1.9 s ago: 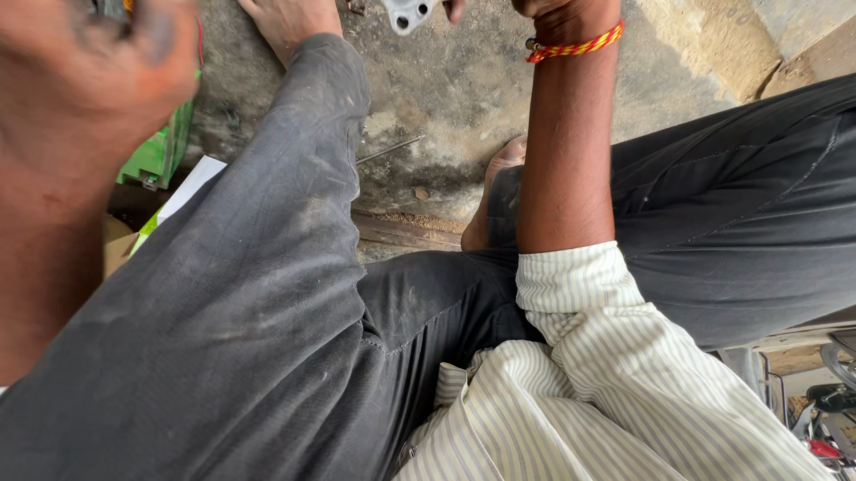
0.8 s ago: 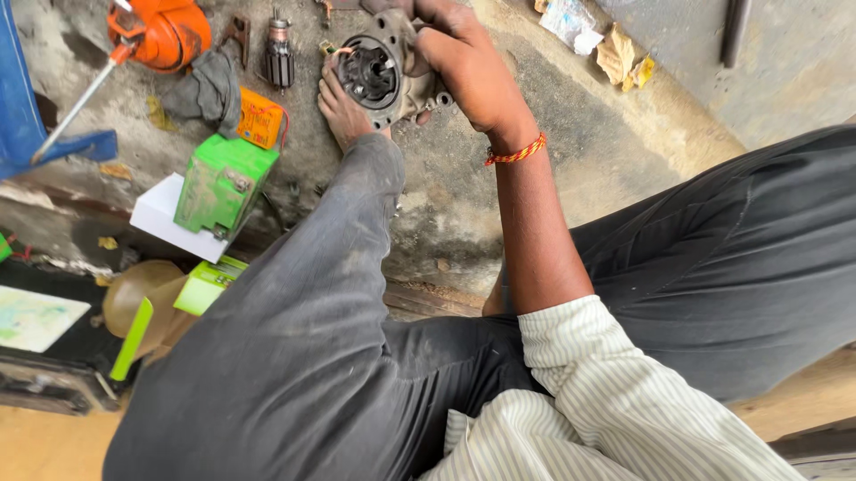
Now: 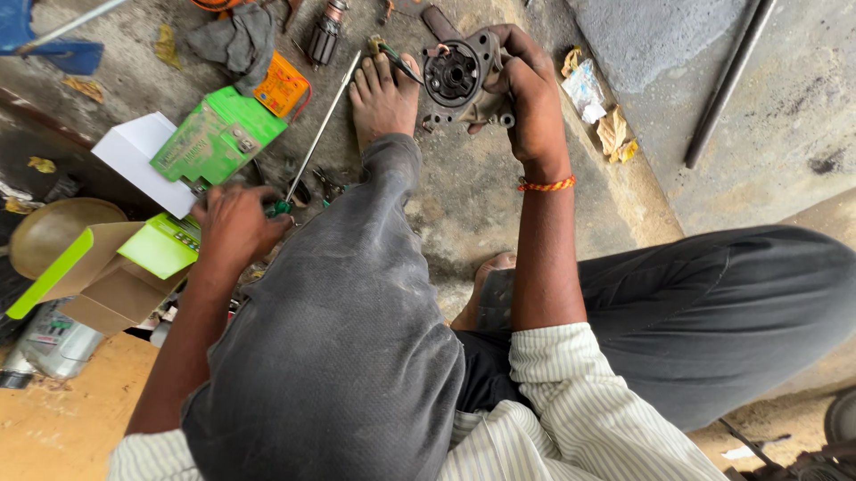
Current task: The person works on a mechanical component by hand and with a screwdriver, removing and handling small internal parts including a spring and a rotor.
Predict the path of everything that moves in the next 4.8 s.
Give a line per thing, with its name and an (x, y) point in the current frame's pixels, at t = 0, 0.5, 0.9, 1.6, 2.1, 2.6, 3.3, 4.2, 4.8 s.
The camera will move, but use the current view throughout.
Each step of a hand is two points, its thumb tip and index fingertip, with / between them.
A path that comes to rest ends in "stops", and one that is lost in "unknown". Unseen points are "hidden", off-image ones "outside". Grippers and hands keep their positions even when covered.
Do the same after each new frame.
green-handled screwdriver: (310, 150) (222, 180) (155, 103) (135, 65) (187, 45) (201, 45) (164, 49) (214, 15) (214, 14)
round metal motor housing: (457, 80) (458, 75) (458, 60) (456, 63) (453, 62) (455, 57) (458, 61) (474, 73) (461, 73)
left hand: (291, 220)/(276, 186) (241, 187)/(237, 156) (163, 187)/(107, 133) outside outside outside/(21, 104) (290, 96)/(289, 81) (417, 97)/(395, 54) (411, 106)/(388, 59)
right hand: (502, 71)/(477, 50) (497, 77)/(470, 36) (461, 74)/(475, 29) (458, 65)/(476, 35) (446, 63)/(471, 38) (445, 62)/(470, 37) (470, 46)/(478, 41) (526, 45)/(502, 42) (520, 45)/(500, 44)

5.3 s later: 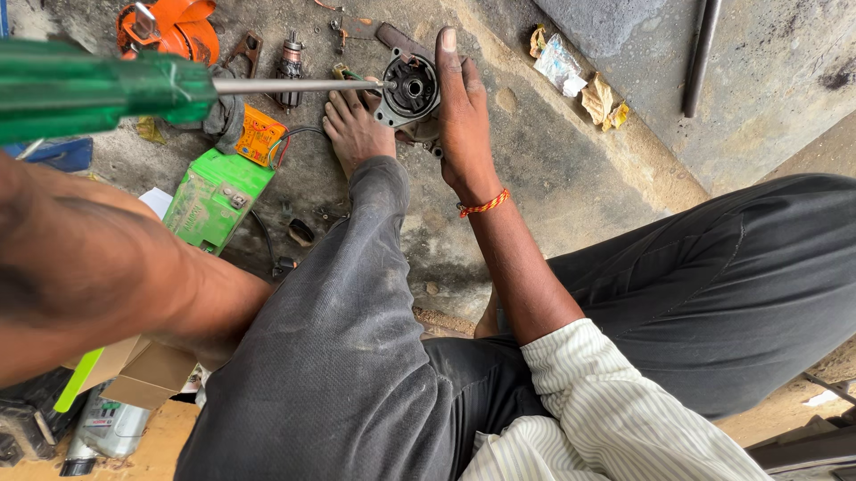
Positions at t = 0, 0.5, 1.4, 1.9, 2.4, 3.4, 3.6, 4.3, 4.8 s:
green-handled screwdriver: (187, 90) (176, 86) (137, 72) (131, 63) (158, 50) (178, 70) (200, 46) (200, 41) (199, 40)
round metal motor housing: (409, 91) (417, 94) (370, 111) (377, 88) (383, 95) (385, 92) (384, 85) stops
right hand: (451, 52)/(447, 49) (458, 61)/(471, 61) (403, 71)/(404, 73) (402, 44)/(397, 48) (412, 49)/(426, 52) (414, 51)/(415, 49) (419, 46)/(401, 48) (420, 52)/(413, 51) (418, 47)/(429, 49)

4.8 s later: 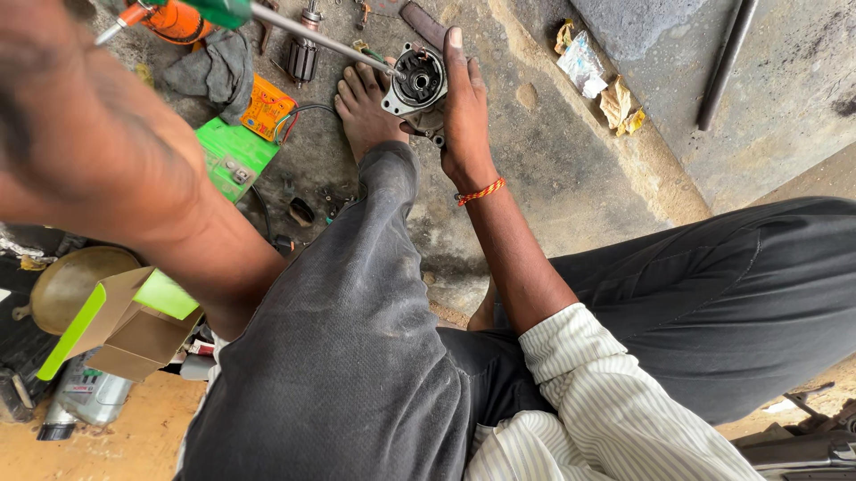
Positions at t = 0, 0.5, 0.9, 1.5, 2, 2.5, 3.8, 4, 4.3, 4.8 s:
green-handled screwdriver: (267, 16) (218, 63) (242, 31) (277, 36) (270, 78) (233, 97) (180, 133) (255, 116) (237, 91) (335, 125)
round metal motor housing: (417, 83) (429, 111) (431, 102) (427, 107) (425, 102) (424, 121) (419, 89) (410, 95) (439, 70) (468, 72)
left hand: (15, 35)/(38, 14) outside (94, 26)/outside (185, 13)/outside outside/(57, 14) unknown
right hand: (456, 48)/(459, 50) (472, 81)/(463, 79) (478, 78)/(465, 78) (476, 73)/(452, 76) (474, 71)/(455, 69) (470, 94)/(476, 97) (470, 57)/(463, 51) (458, 53)/(434, 51) (479, 34)/(466, 53) (466, 32)/(478, 40)

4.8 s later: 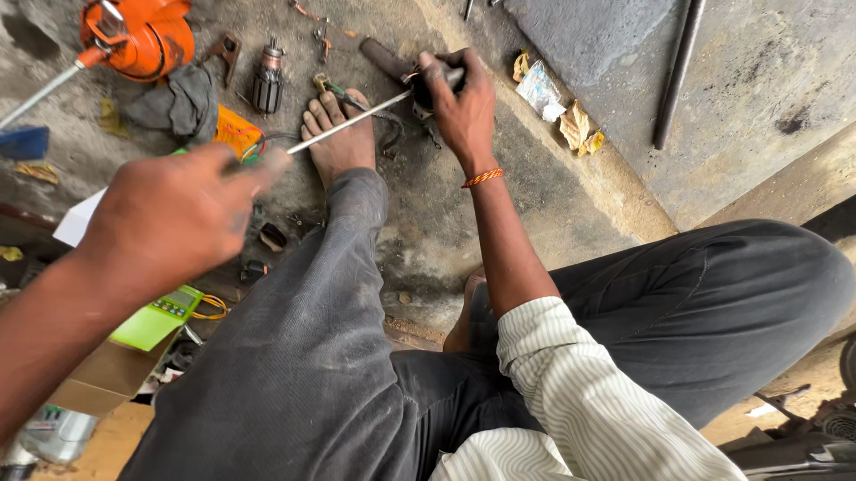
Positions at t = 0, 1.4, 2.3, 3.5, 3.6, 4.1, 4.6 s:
green-handled screwdriver: (305, 143) (262, 184) (256, 250) stops
round metal motor housing: (431, 91) (425, 73) (292, 104) (308, 125) (315, 128) (440, 129) (461, 70)
motor rotor (armature): (269, 77) (269, 77) (269, 77) (269, 77) (269, 77) (269, 77) (234, 79)
left hand: (236, 194)/(252, 148) (260, 242)/(242, 231) (339, 142)/(238, 72) (345, 147)/(277, 79) (350, 147)/(285, 79) (374, 133)/(338, 79) (285, 79)/(238, 53)
right hand: (425, 54)/(439, 62) (437, 43)/(439, 54) (479, 43)/(436, 9) outside outside (464, 108)/(435, 103) (493, 51)/(471, 49)

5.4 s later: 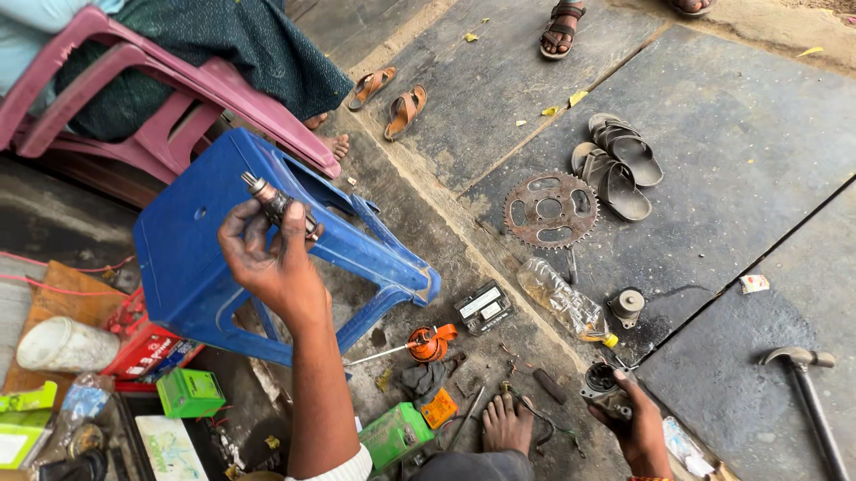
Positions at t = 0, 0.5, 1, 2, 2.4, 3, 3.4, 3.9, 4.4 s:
round metal motor housing: (606, 389) (619, 387) (620, 394) (620, 393) (616, 395) (616, 397) (618, 396) (622, 397) (621, 372)
motor rotor (armature): (284, 208) (326, 212) (362, 211) (382, 234) (385, 240) (383, 258) (393, 257) (403, 248) (434, 319)
left hand: (299, 208)/(258, 203) (306, 212)/(317, 179) (333, 200)/(363, 183) (357, 216)/(395, 210) (360, 221)/(396, 211) (336, 237)/(393, 205) (345, 240)/(397, 212) (428, 253)/(376, 243) (439, 330)/(423, 302)
right hand: (623, 377)/(609, 381) (638, 379)/(624, 382) (640, 385)/(625, 387) (639, 385)/(624, 387) (634, 384)/(622, 388) (635, 387)/(621, 387) (638, 387)/(625, 386) (641, 386)/(628, 389) (648, 375)/(632, 369)

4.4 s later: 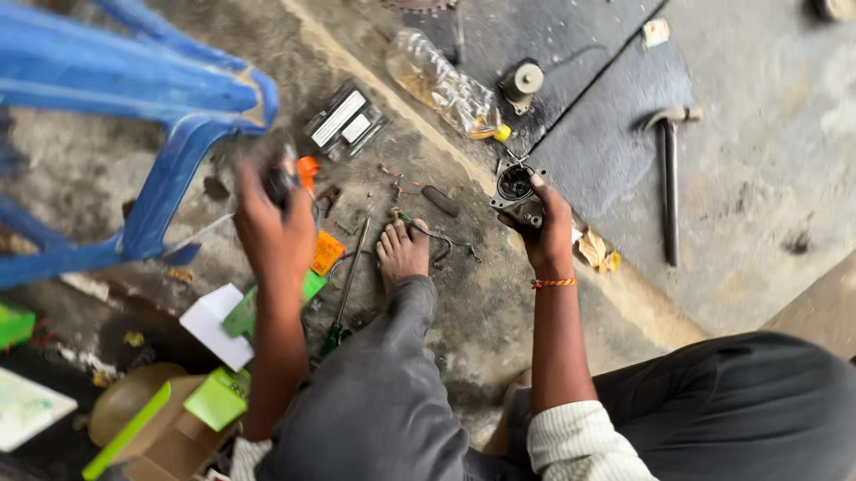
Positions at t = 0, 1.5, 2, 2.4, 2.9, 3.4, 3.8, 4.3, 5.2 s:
round metal motor housing: (518, 191) (488, 236) (494, 228) hidden hidden hidden hidden (488, 236) hidden
motor rotor (armature): (281, 182) hidden hidden hidden hidden (365, 191) stops
small carbon brush with spring: hidden (401, 174) (397, 193) (413, 205) (413, 207) (418, 217) (425, 224) (464, 198) (428, 190)
small carbon brush with copper lead: hidden (401, 164) (401, 164) (401, 164) (401, 164) (401, 164) (401, 164) (403, 168) (426, 194)
left hand: (297, 192)/(264, 158) (396, 170)/(397, 156) (398, 192)/(391, 185) (410, 209)/(403, 201) (413, 212)/(404, 206) (420, 229)/(412, 212) (425, 229)/(416, 215) (391, 182)/(395, 164) (423, 199)/(419, 195)
right hand: (545, 188)/(529, 184) (509, 224)/(500, 221) (507, 216)/(528, 195) (433, 204)/(430, 175) (425, 209)/(419, 204) (430, 216)/(424, 215) (435, 221)/(436, 226) (470, 195)/(470, 199) (432, 195)/(438, 188)

